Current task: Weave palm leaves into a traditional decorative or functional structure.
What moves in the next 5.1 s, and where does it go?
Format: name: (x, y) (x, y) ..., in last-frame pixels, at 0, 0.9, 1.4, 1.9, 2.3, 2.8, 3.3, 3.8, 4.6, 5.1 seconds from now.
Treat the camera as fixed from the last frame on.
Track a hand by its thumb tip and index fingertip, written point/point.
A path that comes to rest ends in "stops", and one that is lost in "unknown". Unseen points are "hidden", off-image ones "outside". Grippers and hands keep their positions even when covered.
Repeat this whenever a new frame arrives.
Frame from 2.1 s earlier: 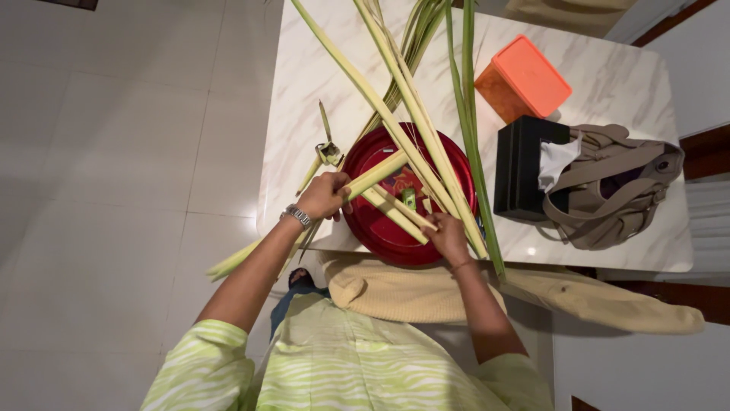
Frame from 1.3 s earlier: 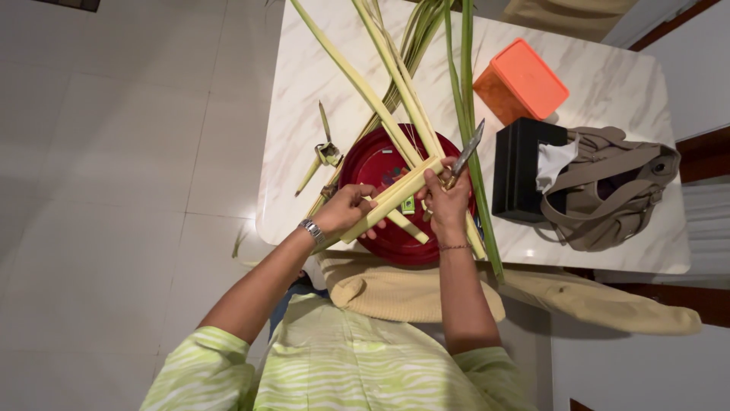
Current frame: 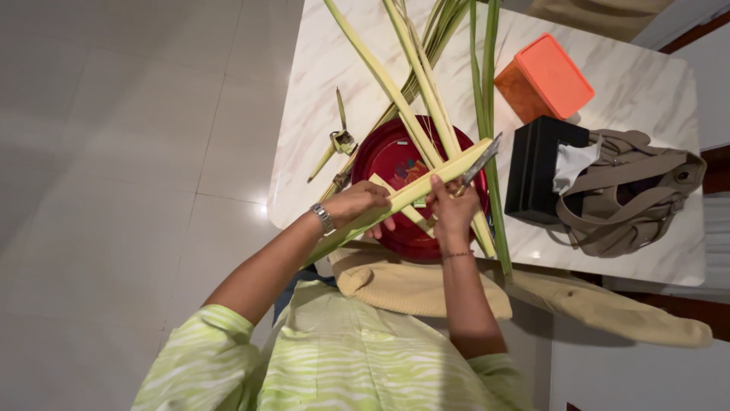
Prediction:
small knife: (479, 163) (474, 186) (396, 196) (390, 196) (393, 201) (396, 198) (397, 205) (397, 197) (397, 186) (421, 172)
long pale palm leaf with green edge: (365, 219) (365, 195) (376, 196) (382, 199) (377, 200) (375, 206) (374, 200) (320, 203) (291, 187) (339, 209)
short pale palm leaf strip: (439, 176) (438, 193) (414, 203) stops
left hand: (390, 201)/(396, 207) (368, 199)/(372, 198) (380, 199)/(382, 205) (386, 204)/(383, 213) (388, 199)/(387, 205) (391, 195)/(391, 207) (387, 196)/(384, 207) (384, 206)/(381, 201) (398, 204)/(390, 202) (394, 190)/(384, 184)
right hand: (434, 175)/(440, 176) (438, 189)/(442, 189) (407, 213)/(395, 201) (399, 214)/(389, 201) (399, 215)/(392, 199) (402, 220)/(401, 197) (399, 214)/(419, 179) (403, 208)/(404, 195) (405, 198)/(405, 190) (395, 197)/(398, 193)

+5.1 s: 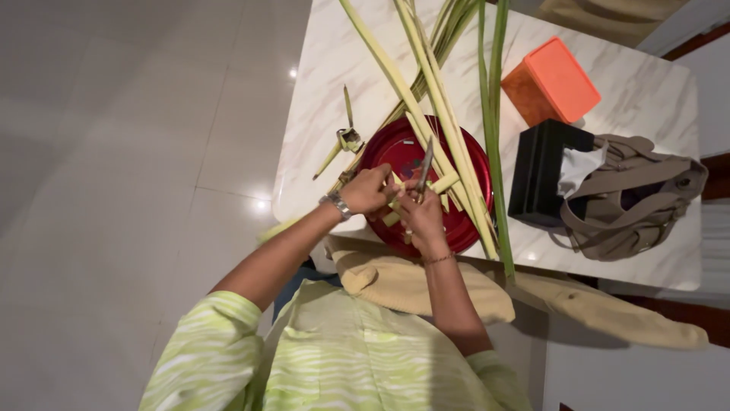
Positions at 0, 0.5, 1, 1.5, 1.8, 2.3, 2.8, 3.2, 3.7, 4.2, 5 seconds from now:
small knife: (425, 168) (434, 188) (441, 203) (488, 171) (479, 171) (476, 166) (519, 181) (475, 194) (423, 208) (436, 203) (499, 166)
long pale palm leaf with green edge: (342, 203) (345, 206) (358, 195) (372, 200) (375, 209) (371, 209) (308, 148) (333, 165) (356, 181) (361, 181) (366, 218)
left hand: (397, 186)/(388, 179) (365, 197)/(364, 204) (370, 183)/(371, 190) (378, 193)/(383, 200) (378, 206)/(380, 213) (376, 209)/(376, 210) (300, 158)/(304, 156) (324, 176)/(326, 176) (352, 185)/(353, 188) (357, 181)/(360, 183) (384, 215)/(388, 216)
right hand: (398, 192)/(401, 188) (429, 219)/(440, 213) (436, 224)/(443, 218) (458, 178)/(464, 172) (448, 176)/(460, 172) (440, 176)/(454, 172) (490, 176)/(493, 177) (452, 201)/(461, 198) (423, 235)/(431, 222) (441, 222)/(443, 216) (452, 188)/(471, 174)

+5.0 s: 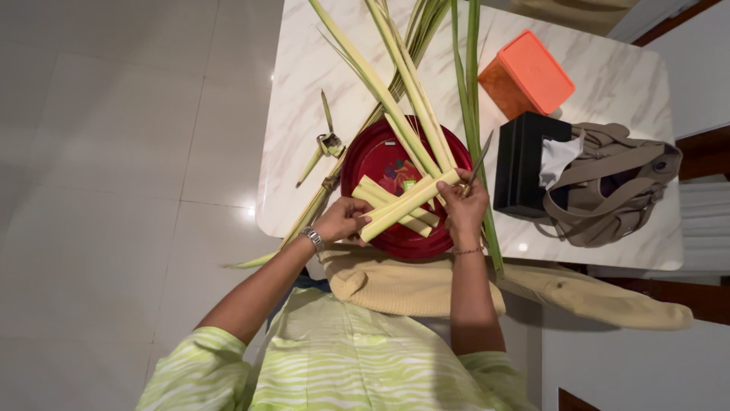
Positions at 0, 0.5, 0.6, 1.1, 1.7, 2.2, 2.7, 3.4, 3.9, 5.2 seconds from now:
small knife: (480, 160) (482, 171) (482, 171) (476, 166) (454, 173) (467, 170) (464, 169) (382, 196) (376, 199) (387, 200)
long pale palm leaf with green edge: (354, 221) (353, 223) (352, 223) (355, 223) (360, 221) (366, 218) (366, 214) (368, 198) stops
short pale palm leaf strip: (411, 204) (405, 205) (404, 204) (399, 201) (411, 184) (430, 178) (427, 178) (418, 194) stops
left hand: (371, 217)/(375, 218) (370, 217)/(376, 216) (370, 215)/(377, 217) (378, 201)/(384, 210) (382, 196)/(387, 201) (375, 213)/(381, 217) (378, 210)/(379, 217) (372, 201)/(374, 207) (373, 200)/(372, 208) (378, 187)/(381, 198)
right hand: (436, 185)/(453, 170) (439, 179)/(450, 170) (438, 178)/(450, 168) (431, 176)/(445, 168) (412, 182)/(429, 175) (420, 181)/(430, 183) (418, 180)/(427, 184) (395, 202)/(375, 212) (385, 209)/(377, 209) (392, 213)/(391, 191)

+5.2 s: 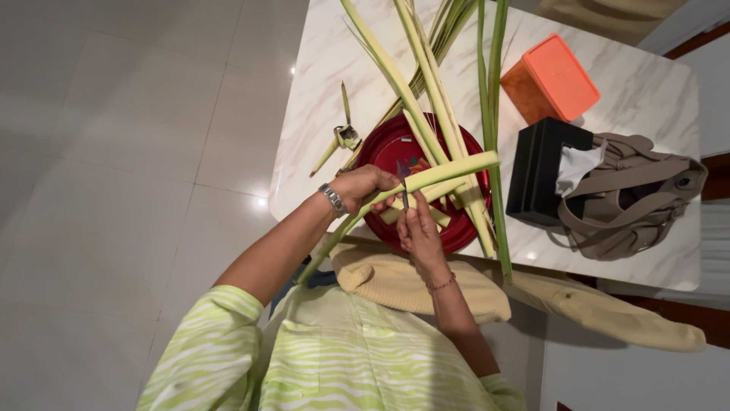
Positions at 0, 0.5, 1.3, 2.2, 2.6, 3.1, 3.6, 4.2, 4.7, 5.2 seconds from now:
small knife: (405, 196) (409, 199) (402, 171) (437, 193) (492, 214) (479, 197) (466, 180) hidden hidden hidden
round red tray: (422, 184) (422, 184) (422, 184) (422, 184) (422, 184) (422, 184) (422, 184) (422, 184) (422, 184) (390, 182)
long pale palm leaf with green edge: (382, 195) (384, 200) (325, 189) (325, 190) (371, 177) (403, 110) stops
short pale palm leaf strip: hidden hidden hidden hidden (410, 209) (410, 209) (406, 208) (398, 210) (376, 201) (376, 201)
thick bundle of palm leaves: (397, 105) (397, 105) (397, 105) (397, 105) (397, 105) (397, 105) (397, 105) (397, 105) (397, 105) (366, 103)
long pale yellow palm leaves: (440, 110) (440, 110) (440, 110) (440, 110) (440, 110) (440, 110) (440, 110) (430, 115) (422, 116) (422, 116)
left hand: (396, 183)/(399, 195) (403, 190)/(402, 202) (394, 195)/(392, 194) (403, 218)/(412, 194) (369, 167)/(363, 163) (414, 154)/(425, 135) (406, 212)/(427, 198) (395, 219)/(413, 206) (353, 209)/(344, 176) (316, 190)/(326, 164)
right hand: (409, 210)/(408, 188) (413, 209)/(435, 174) (409, 195)/(408, 187) (412, 217)/(416, 214) (465, 232)/(467, 229) (483, 203)/(484, 201) (459, 202)/(472, 193) (463, 203)/(472, 197) (432, 203)/(443, 192) (455, 207)/(465, 205)

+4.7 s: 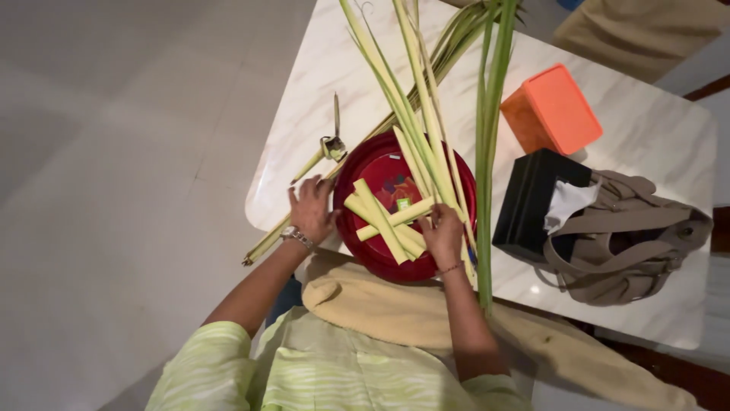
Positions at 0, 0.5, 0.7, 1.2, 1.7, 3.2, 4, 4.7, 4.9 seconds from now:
round red tray: (404, 207) (382, 192) (382, 190) (387, 188) (396, 182) (394, 188) stops
short pale palm leaf strip: (381, 220) (381, 220) (381, 220) (381, 220) (381, 220) (377, 193) (367, 192) stops
thick bundle of palm leaves: (382, 128) (364, 109) (363, 108) (366, 107) (380, 96) (387, 114) (387, 114) (373, 111) (370, 115)
long dark green palm leaves: (486, 143) (486, 143) (486, 143) (486, 143) (486, 143) (481, 157) (472, 152) stops
dry brown leaf tie: (342, 171) (342, 171) (342, 171) (342, 171) (342, 171) (342, 171) (332, 152) (322, 134) (329, 123)
left hand: (342, 215)/(335, 181) (306, 193)/(318, 167) (315, 194)/(324, 170) (321, 175)/(328, 158) (329, 158)/(342, 141) (401, 225)/(418, 216) (353, 174)/(364, 151) (315, 156)/(326, 135) (321, 153)/(324, 134)
right hand: (423, 216)/(436, 207) (445, 224)/(457, 222) (422, 242)/(432, 243) (411, 248)/(421, 248) (393, 244)/(404, 246) (464, 241)/(475, 239) (411, 217)/(423, 209) (331, 138)/(330, 143) (328, 125)/(333, 136)

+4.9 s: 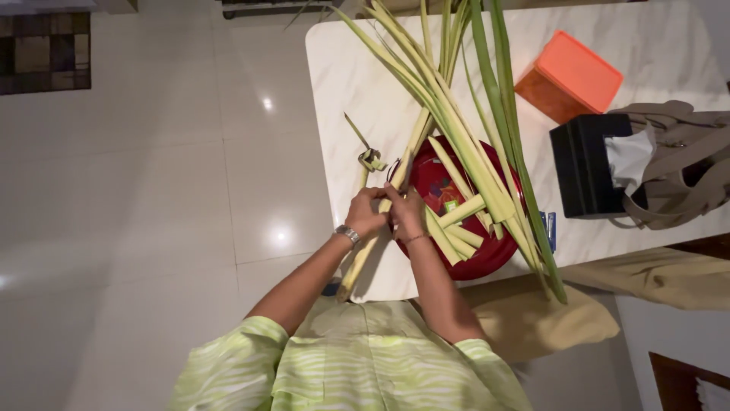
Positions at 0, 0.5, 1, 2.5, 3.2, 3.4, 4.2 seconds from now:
small knife: (407, 177) (425, 163) (453, 190) (553, 198) hidden hidden (561, 176)
thick bundle of palm leaves: (411, 151) (414, 139) (437, 142) (401, 137) (403, 133) (402, 135) (414, 136)
long pale yellow palm leaves: (465, 128) (465, 128) (465, 128) (465, 128) (474, 125) (484, 116) (489, 132)
dry brown leaf tie: (390, 183) (399, 185) (421, 214) (553, 212) (563, 188) (563, 188) hidden
left hand: (389, 212)/(383, 191) (419, 154)/(418, 165) (447, 137)/(450, 140) (406, 170)/(398, 165) (392, 193)/(380, 183) (391, 193)/(381, 186) (395, 194)/(386, 171)
right hand: (387, 184)/(393, 191) (401, 174)/(393, 180) (431, 206)/(413, 205) (547, 209)/(553, 207) (484, 179)/(502, 158) (501, 169)/(512, 157) (550, 195)/(564, 186)

